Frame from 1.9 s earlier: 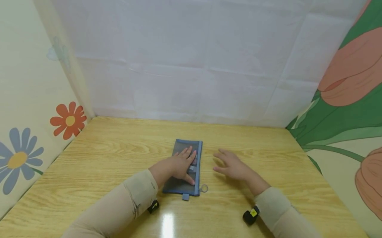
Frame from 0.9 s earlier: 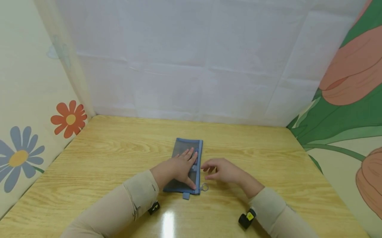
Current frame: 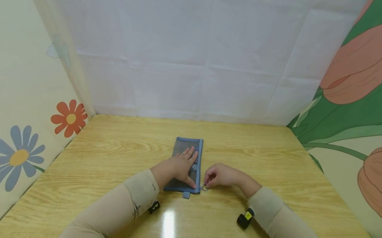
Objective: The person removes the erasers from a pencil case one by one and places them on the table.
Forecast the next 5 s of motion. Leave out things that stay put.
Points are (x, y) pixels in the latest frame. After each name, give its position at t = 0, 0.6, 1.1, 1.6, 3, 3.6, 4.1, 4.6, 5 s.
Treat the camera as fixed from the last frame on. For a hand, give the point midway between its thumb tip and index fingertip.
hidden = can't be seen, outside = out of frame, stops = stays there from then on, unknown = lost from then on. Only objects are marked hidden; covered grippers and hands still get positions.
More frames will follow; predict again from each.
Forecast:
right hand: (199, 186) (198, 183) (198, 181) (198, 177) (200, 167) (200, 162) (200, 159) (200, 156) (200, 154)

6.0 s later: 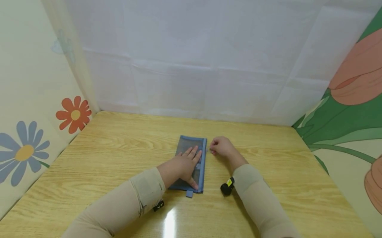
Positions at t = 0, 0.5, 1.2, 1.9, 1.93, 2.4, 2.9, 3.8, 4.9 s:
right hand: (204, 148) (204, 146) (205, 142) (207, 139) (207, 139) (207, 139) (207, 141) (212, 145) (208, 152)

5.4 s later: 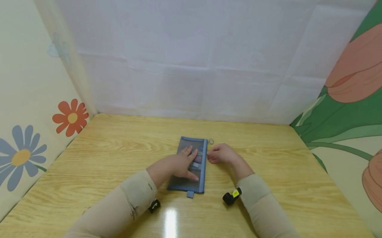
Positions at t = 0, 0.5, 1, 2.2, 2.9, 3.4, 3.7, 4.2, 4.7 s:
left hand: (191, 164) (193, 163) (197, 159) (193, 159) (195, 154) (186, 151) (182, 151) stops
right hand: (201, 155) (199, 154) (198, 150) (207, 147) (208, 147) (208, 149) (206, 152) (203, 154) (197, 160)

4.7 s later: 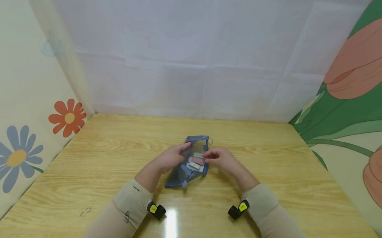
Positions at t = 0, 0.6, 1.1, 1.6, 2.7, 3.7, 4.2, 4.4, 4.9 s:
small white eraser: (194, 165) (194, 165) (195, 164) (195, 164) (203, 157) (222, 146) (227, 147) stops
right hand: (197, 159) (193, 164) (193, 165) (191, 164) (199, 155) (220, 146) (224, 147) stops

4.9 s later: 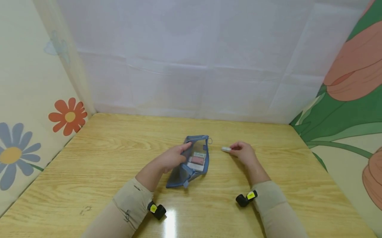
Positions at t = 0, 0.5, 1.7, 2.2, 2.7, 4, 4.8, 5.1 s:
right hand: (224, 150) (224, 150) (218, 147) (208, 150) (202, 153) (199, 157) stops

